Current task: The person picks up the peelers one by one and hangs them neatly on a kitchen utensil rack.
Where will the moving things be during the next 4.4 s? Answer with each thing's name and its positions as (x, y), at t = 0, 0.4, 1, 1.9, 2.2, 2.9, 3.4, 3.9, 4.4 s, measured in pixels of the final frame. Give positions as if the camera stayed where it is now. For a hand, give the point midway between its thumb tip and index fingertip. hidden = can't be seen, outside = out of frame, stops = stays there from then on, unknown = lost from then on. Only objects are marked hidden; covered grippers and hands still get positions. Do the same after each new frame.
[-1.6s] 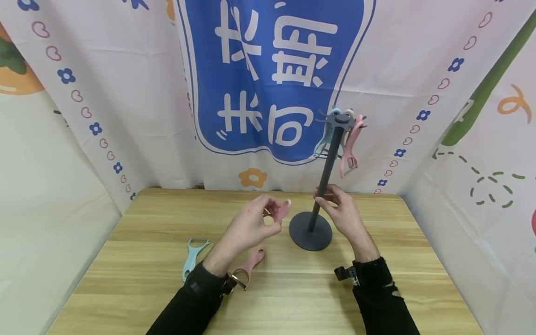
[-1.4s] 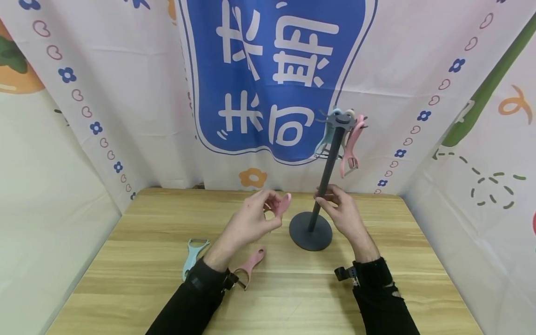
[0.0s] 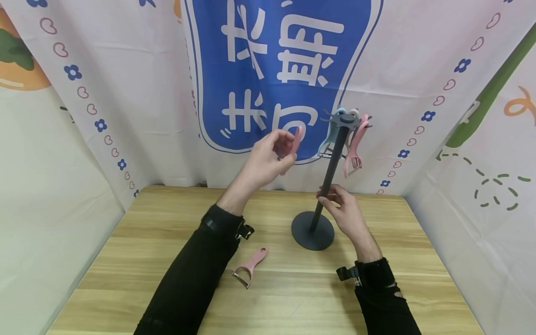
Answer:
pink peeler: (295, 146) (299, 136) (311, 126) (322, 130) (325, 132) (323, 137) stops
left hand: (287, 149) (292, 138) (304, 128) (312, 133) (315, 135) (298, 137) (281, 149) (275, 167) (268, 185)

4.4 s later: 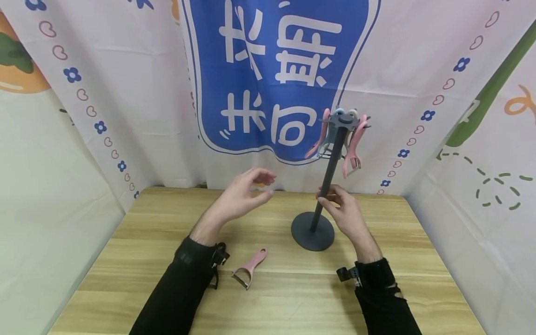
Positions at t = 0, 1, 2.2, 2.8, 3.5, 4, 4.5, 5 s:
pink peeler: (250, 266) (250, 266) (252, 266) (254, 262) (260, 239) (264, 223) (268, 209) (269, 202)
left hand: (267, 186) (264, 216) (248, 258) (250, 255) (260, 229) (264, 215) (264, 204) (263, 197)

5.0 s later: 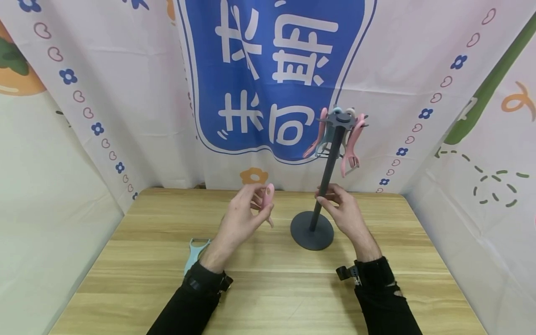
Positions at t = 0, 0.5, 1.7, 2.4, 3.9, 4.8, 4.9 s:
pink peeler: (267, 202) (269, 194) (286, 161) (297, 145) (315, 140) stops
left hand: (262, 197) (265, 187) (281, 153) (292, 137) (312, 133) (299, 144) (295, 148)

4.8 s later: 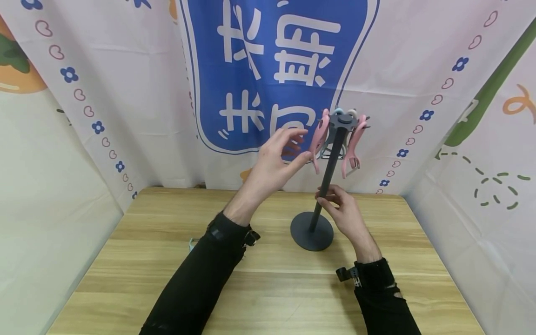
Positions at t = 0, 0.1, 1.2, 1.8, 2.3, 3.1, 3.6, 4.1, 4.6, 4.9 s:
left hand: (301, 144) (296, 148) (257, 175) (237, 194) (228, 208) (219, 229) (213, 249) (212, 253) (213, 251) (216, 244)

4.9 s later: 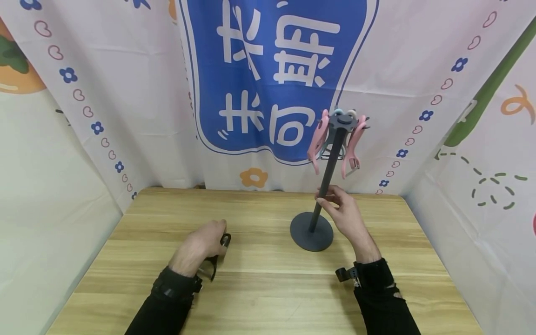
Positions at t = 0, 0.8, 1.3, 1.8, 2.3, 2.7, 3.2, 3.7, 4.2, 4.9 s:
black peeler: (216, 257) (224, 232) (229, 222) (233, 213) (237, 205) (245, 198) (255, 189) (263, 178) (269, 166) (278, 150)
dark gray utensil rack: (326, 182) (317, 183) (312, 185) stops
left hand: (216, 244) (223, 223) (229, 212) (233, 204) (236, 195) (243, 189) (253, 178) (260, 165) (267, 153) (276, 139)
right hand: (311, 195) (303, 197) (299, 199) stops

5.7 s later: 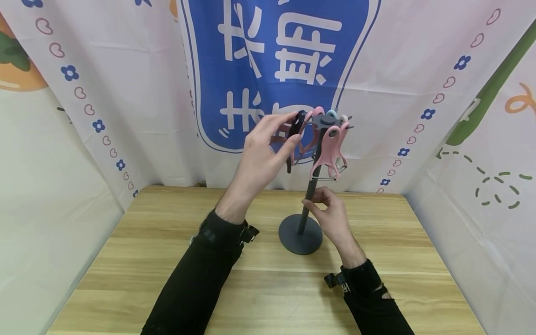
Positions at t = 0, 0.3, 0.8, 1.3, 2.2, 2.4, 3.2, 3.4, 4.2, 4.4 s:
left hand: (291, 127) (294, 128) (294, 135) (281, 145) (242, 169) (232, 174) (216, 199) (214, 208) (200, 241) (194, 244)

